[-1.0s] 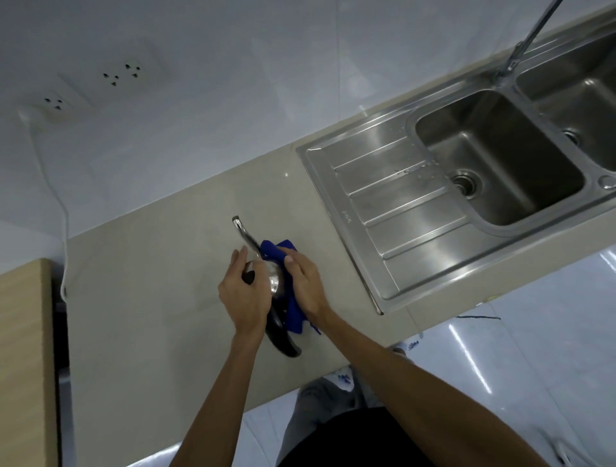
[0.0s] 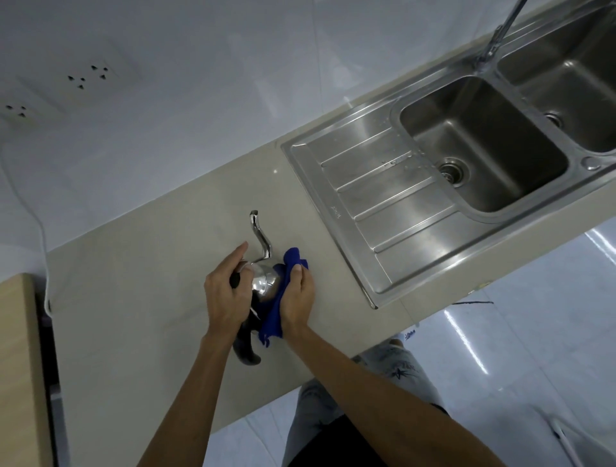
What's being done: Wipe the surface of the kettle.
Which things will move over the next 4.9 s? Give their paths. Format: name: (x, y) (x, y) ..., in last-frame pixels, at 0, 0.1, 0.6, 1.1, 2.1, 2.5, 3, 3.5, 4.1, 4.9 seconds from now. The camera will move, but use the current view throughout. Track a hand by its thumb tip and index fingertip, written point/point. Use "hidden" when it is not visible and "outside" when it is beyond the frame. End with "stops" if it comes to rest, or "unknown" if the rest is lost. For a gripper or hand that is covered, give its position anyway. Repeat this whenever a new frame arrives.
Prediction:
steel gooseneck kettle: (258, 286) (255, 286) (257, 283) (264, 286) (267, 272) (266, 268) (263, 270) (260, 273) stops
blue cloth: (282, 294) (270, 294) (287, 288) (325, 257) (286, 257) (276, 259) (288, 271) (279, 276) (290, 276) (284, 277)
left hand: (246, 266)/(245, 245) (247, 265)/(245, 245) (235, 261)/(219, 266) (254, 263)/(238, 240) (254, 247)/(256, 230) (246, 247)/(241, 226) (245, 249)/(241, 219) (249, 248)/(252, 224) (245, 249)/(230, 231) (252, 246)/(233, 232)
right hand: (298, 266)/(285, 270) (271, 271)/(272, 262) (297, 257)/(289, 270) (325, 224)/(320, 235) (277, 226)/(268, 244) (270, 228)/(262, 246) (272, 236)/(262, 244) (264, 241)/(253, 239) (272, 237)/(267, 238) (273, 237)/(267, 244)

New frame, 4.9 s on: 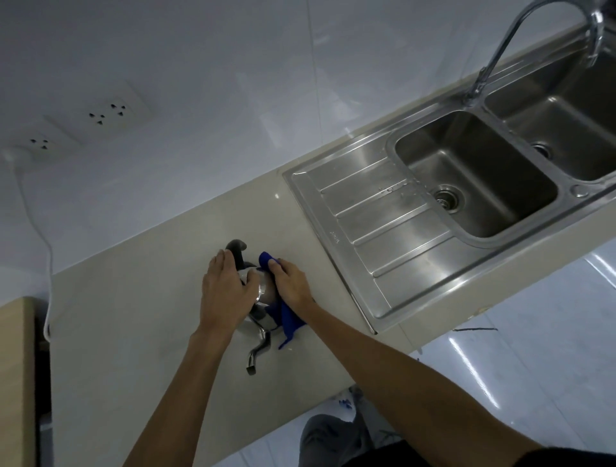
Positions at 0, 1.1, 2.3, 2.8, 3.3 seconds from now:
steel gooseneck kettle: (258, 295) (263, 308) (252, 295) (265, 287) (219, 290)
blue cloth: (284, 301) (381, 287) (378, 294) stops
left hand: (252, 270)/(234, 256) (265, 280)/(264, 268) (226, 255)/(245, 262) (232, 278)/(246, 281) (179, 290)/(187, 291)
right hand: (274, 261)/(267, 268) (356, 279)/(357, 259) (256, 353)/(289, 289) (301, 306)/(303, 297) (268, 297)/(265, 289)

